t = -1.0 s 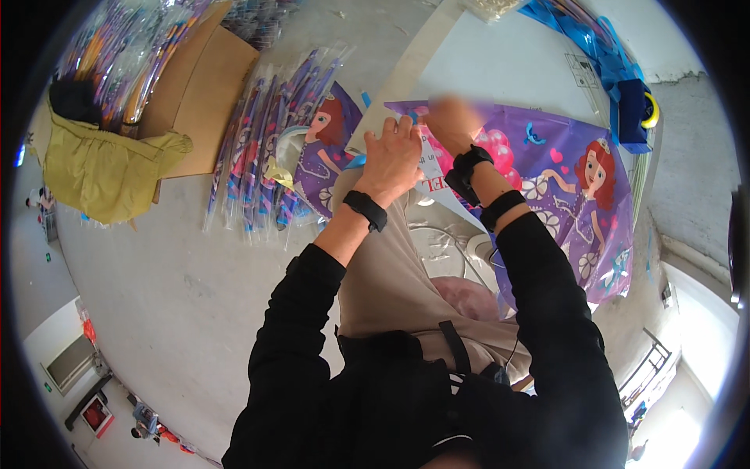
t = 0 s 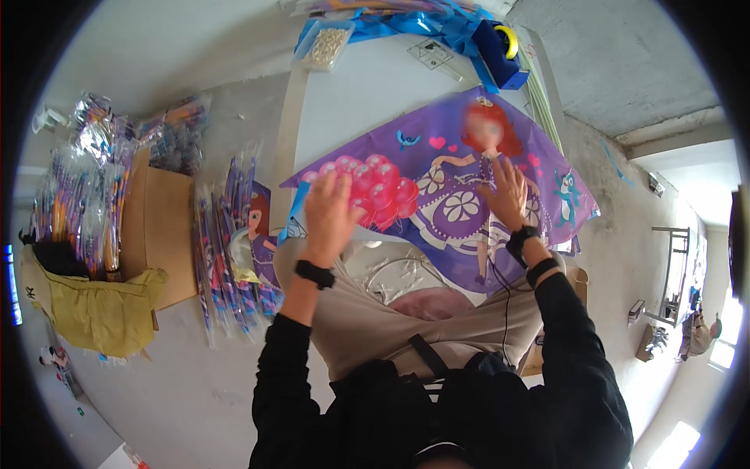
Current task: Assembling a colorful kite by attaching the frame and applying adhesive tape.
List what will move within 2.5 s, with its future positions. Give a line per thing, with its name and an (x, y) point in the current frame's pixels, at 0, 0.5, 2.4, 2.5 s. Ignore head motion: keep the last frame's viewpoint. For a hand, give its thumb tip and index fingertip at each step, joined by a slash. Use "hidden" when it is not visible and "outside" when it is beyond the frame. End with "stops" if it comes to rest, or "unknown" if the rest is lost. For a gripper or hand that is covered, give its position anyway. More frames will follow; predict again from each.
purple princess kite: (469, 193) (439, 168) (493, 246) (493, 246)
left hand: (359, 209)/(348, 175) (345, 200)/(339, 155) (485, 365)/(511, 292) (484, 379)/(514, 316)
right hand: (478, 188)/(490, 159) (448, 162)/(462, 141) (480, 367)/(485, 360) (489, 378)/(493, 370)

